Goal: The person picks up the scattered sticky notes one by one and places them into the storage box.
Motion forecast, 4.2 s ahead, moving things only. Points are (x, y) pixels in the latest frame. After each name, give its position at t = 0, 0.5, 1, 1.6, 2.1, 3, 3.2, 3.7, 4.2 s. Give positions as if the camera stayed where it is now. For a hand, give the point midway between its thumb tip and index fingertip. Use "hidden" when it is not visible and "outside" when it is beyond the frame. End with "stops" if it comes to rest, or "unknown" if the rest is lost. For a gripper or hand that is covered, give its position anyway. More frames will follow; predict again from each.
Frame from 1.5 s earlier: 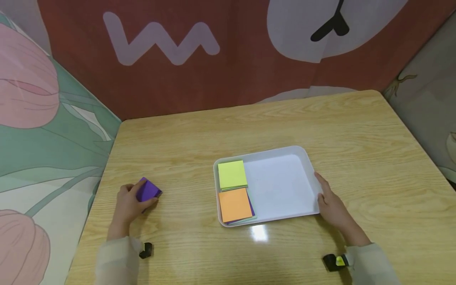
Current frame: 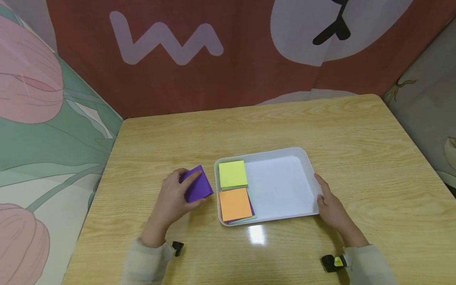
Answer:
purple sticky note pad: (197, 184) (208, 188) (215, 191) (227, 195) (236, 197) (238, 201) stops
left hand: (204, 187) (215, 191) (223, 194) (236, 198) (243, 201) (246, 205) stops

